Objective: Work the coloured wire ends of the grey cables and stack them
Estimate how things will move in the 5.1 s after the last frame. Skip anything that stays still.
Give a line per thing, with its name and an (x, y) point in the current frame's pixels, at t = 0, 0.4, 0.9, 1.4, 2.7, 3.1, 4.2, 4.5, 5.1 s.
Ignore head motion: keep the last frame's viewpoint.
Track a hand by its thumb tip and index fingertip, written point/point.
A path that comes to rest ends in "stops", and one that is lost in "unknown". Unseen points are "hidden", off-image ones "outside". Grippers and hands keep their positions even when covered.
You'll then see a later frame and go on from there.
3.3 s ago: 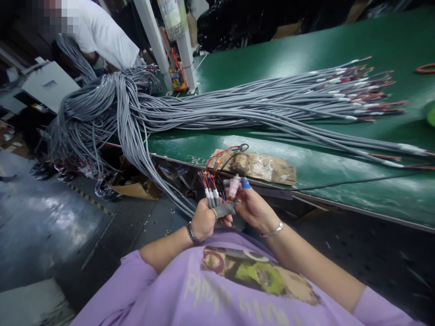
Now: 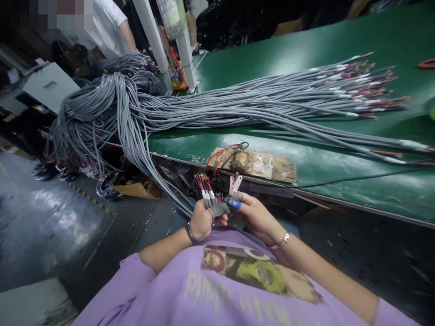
left hand: (229, 201)/(223, 209) (231, 205)/(224, 214) (233, 209)/(220, 210) (232, 208)/(222, 210) (239, 200)/(229, 204) (233, 204)/(223, 208) (241, 199)/(229, 202) (239, 200)/(228, 202) (238, 201)/(227, 205)
right hand: (228, 201)/(229, 204) (226, 202)/(226, 204) (230, 201)/(232, 208) (226, 200)/(229, 204) (239, 174)/(225, 184) (238, 178)/(231, 186) (239, 172)/(214, 182) (239, 172)/(220, 183) (241, 173)/(227, 183)

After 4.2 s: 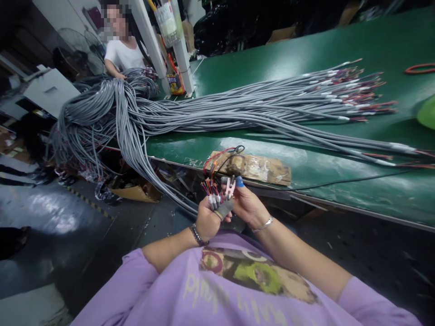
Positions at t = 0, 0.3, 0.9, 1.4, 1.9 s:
small bunch of grey cables with coloured wire ends: (214, 201) (214, 202) (213, 203) (205, 204) (212, 202)
right hand: (235, 175)/(211, 185) (235, 176)/(217, 186) (237, 176)/(224, 186) (234, 179)/(228, 187) (235, 178)/(225, 185)

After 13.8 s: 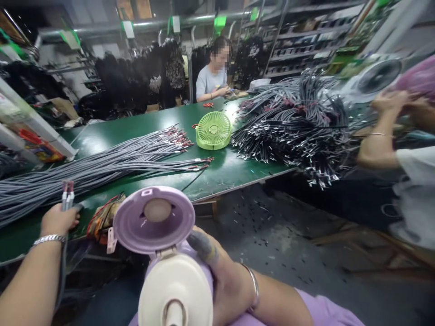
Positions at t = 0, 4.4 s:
purple flip-lid water bottle: (175, 285) (209, 170)
right hand: outside/(193, 235) (208, 171)/(217, 147)

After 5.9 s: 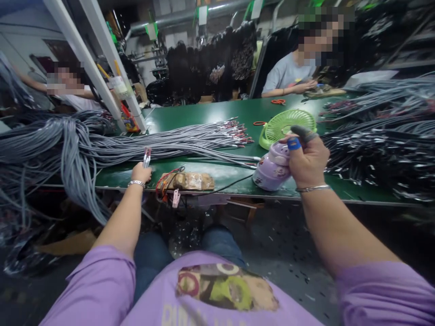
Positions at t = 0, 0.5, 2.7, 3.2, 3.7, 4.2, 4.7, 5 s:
small bunch of grey cables with coloured wire ends: (146, 160) (147, 160) (153, 166) (142, 171) (160, 241) (173, 235) (168, 224) (171, 223)
left hand: (152, 170)/(150, 168) (152, 172)/(151, 168) (157, 175)/(156, 174) (147, 172)/(153, 176) (168, 242)/(170, 250) (184, 242)/(182, 242) (179, 222)/(180, 229) (182, 225)/(178, 228)
right hand: (287, 138)/(289, 128) (263, 149)/(274, 136) unknown

